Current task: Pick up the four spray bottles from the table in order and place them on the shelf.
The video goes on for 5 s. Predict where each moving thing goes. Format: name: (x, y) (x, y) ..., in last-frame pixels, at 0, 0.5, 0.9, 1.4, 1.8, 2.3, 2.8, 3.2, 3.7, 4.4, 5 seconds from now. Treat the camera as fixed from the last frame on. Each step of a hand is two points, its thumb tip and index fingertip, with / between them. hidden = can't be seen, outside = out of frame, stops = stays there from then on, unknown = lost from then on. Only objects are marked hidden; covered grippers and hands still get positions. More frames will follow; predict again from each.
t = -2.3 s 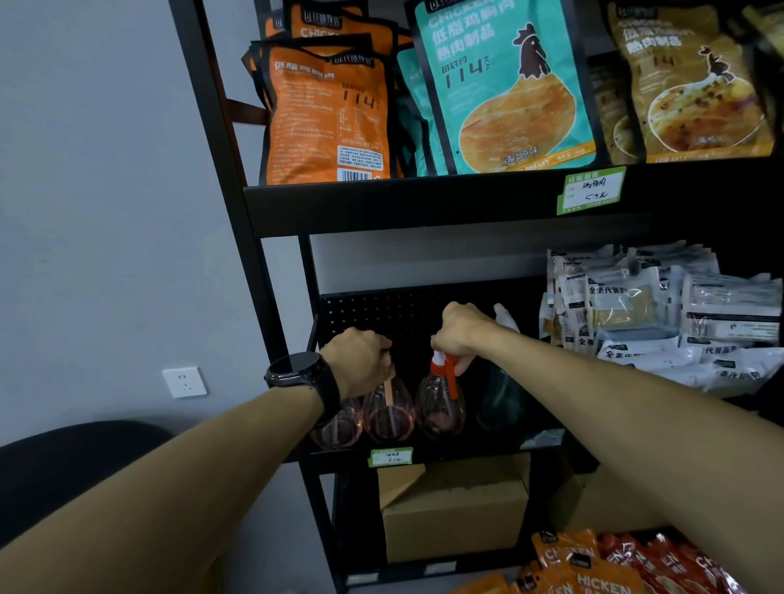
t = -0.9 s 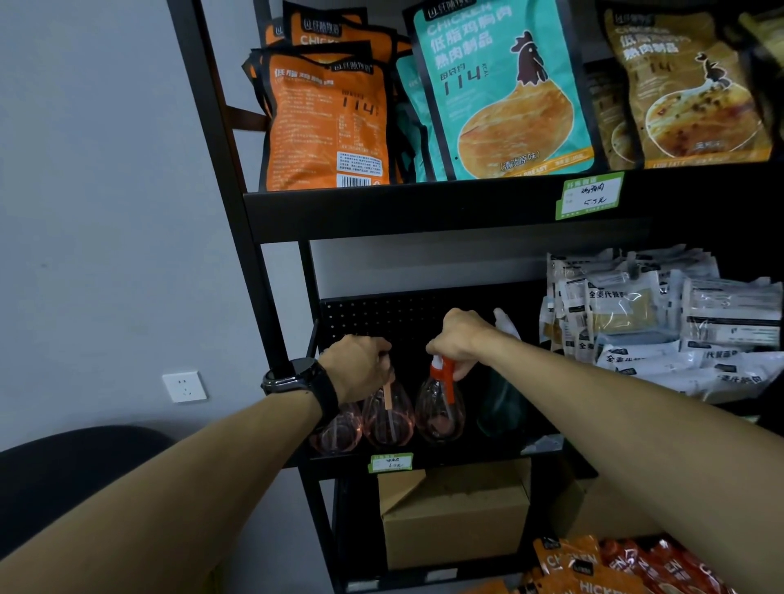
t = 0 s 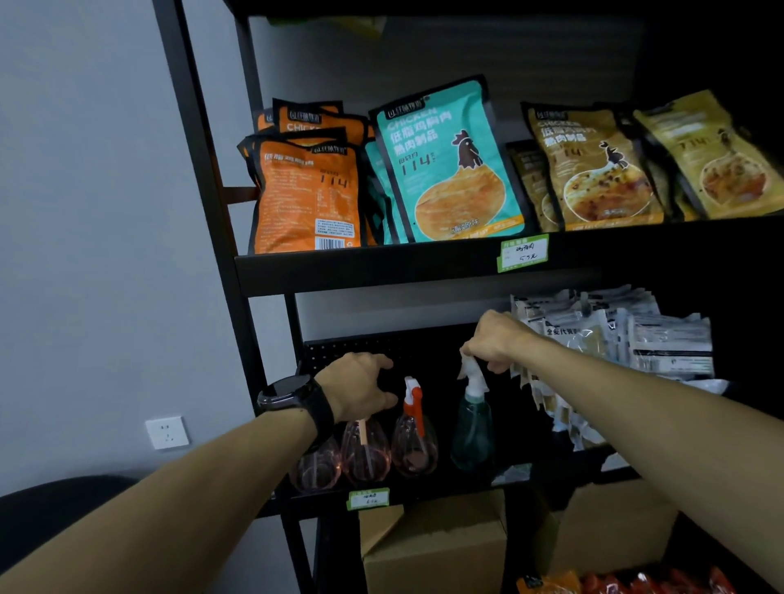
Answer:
left hand: (397, 393)/(392, 354) (416, 410)/(420, 361) (420, 402)/(418, 372) (421, 395)/(416, 381) stops
right hand: (473, 345)/(484, 353) (465, 373)/(480, 379) (476, 380)/(481, 382) (469, 365)/(482, 385) (478, 377)/(478, 380) (471, 375)/(462, 374) (448, 360)/(470, 372) (450, 363)/(463, 372) (464, 373)/(463, 381) stops

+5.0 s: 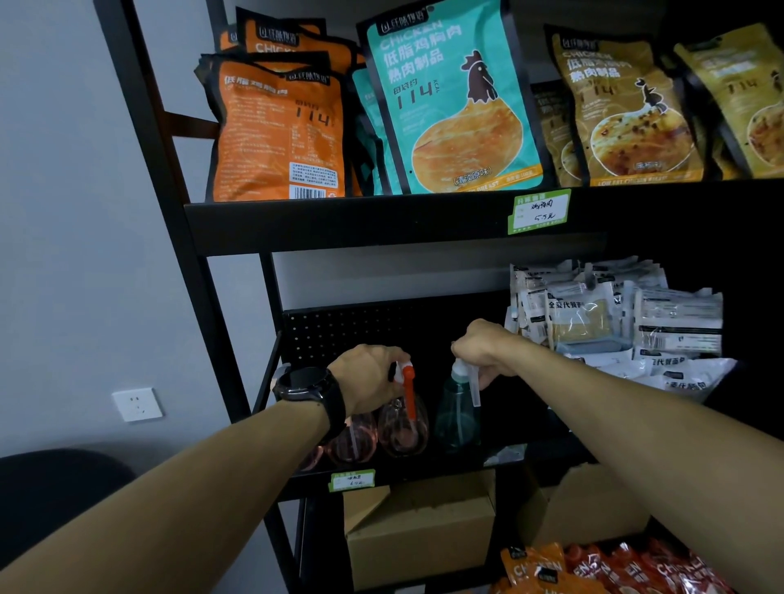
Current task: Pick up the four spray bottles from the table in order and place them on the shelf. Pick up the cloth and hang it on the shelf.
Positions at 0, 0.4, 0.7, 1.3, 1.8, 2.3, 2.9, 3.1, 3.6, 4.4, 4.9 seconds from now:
green spray bottle with white trigger: (458, 405) (452, 408) (452, 407) (451, 412) (451, 412) (451, 412) (453, 411) (453, 410) (455, 413) (390, 577) (390, 577)
left hand: (409, 377)/(408, 357) (409, 378)/(408, 354) (411, 378)/(408, 355) (323, 358)/(330, 360) (298, 374)/(309, 360) (340, 343)/(346, 346) (355, 377)/(349, 362) (354, 377)/(348, 368) (354, 378)/(347, 361) (307, 341)/(292, 319) (90, 352)/(95, 346)
right hand: (460, 352)/(462, 362) (457, 355)/(454, 363) (458, 355)/(455, 363) (401, 339)/(415, 354) (400, 364)/(404, 368) (445, 310)/(457, 323) (455, 355)/(461, 360) (457, 358)/(463, 364) (444, 352)/(461, 359) (389, 304)/(406, 312) (175, 325)/(197, 342)

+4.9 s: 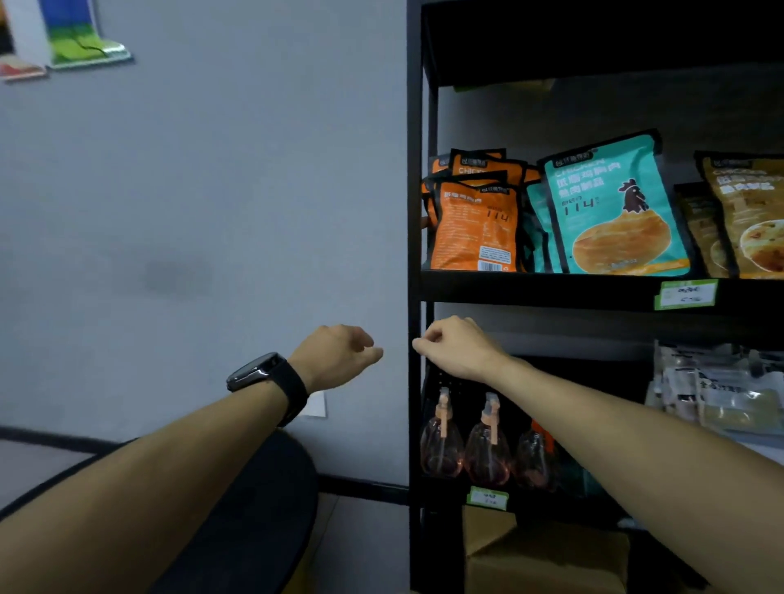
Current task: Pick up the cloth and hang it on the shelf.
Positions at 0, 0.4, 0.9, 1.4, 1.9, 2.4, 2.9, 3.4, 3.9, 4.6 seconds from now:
small green cloth: hidden outside outside outside outside outside outside outside (95, 543) (86, 424)
left hand: (380, 346)/(371, 344) (248, 364)/(241, 359) (105, 403)/(97, 400) (36, 453)/(24, 449) (49, 504)/(37, 498) (79, 587)/(67, 580) outside outside (81, 528)/(99, 514) (66, 383)/(74, 388)
right hand: (418, 339)/(423, 353) (301, 362)/(315, 371) (170, 396)/(186, 406) (84, 447)/(105, 457) (86, 494)/(97, 502) (118, 570)/(123, 573) outside outside (127, 501)/(112, 507) (117, 374)/(108, 375)

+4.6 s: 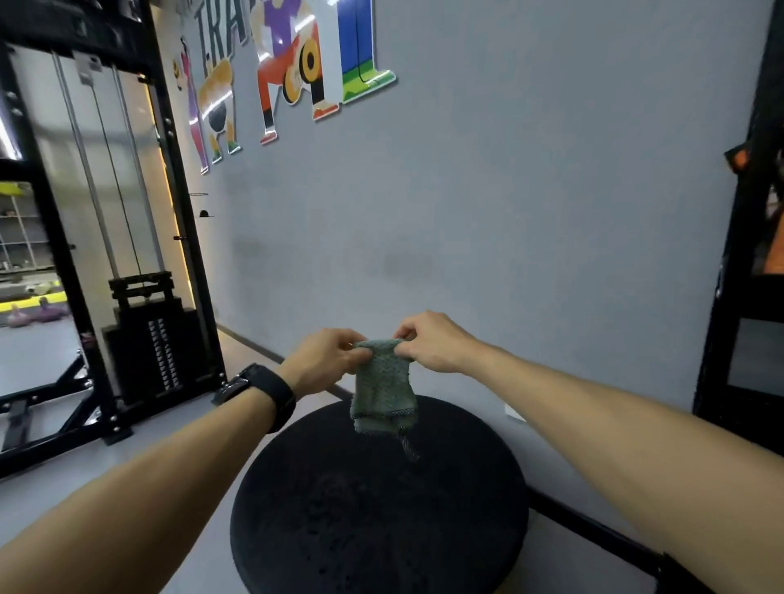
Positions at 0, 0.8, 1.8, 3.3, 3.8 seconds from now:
small green cloth: (383, 386) (503, 380) outside outside outside
left hand: (368, 349)/(371, 354) (481, 338)/(483, 342) outside outside outside
right hand: (399, 348)/(391, 347) (520, 342)/(513, 341) outside outside outside

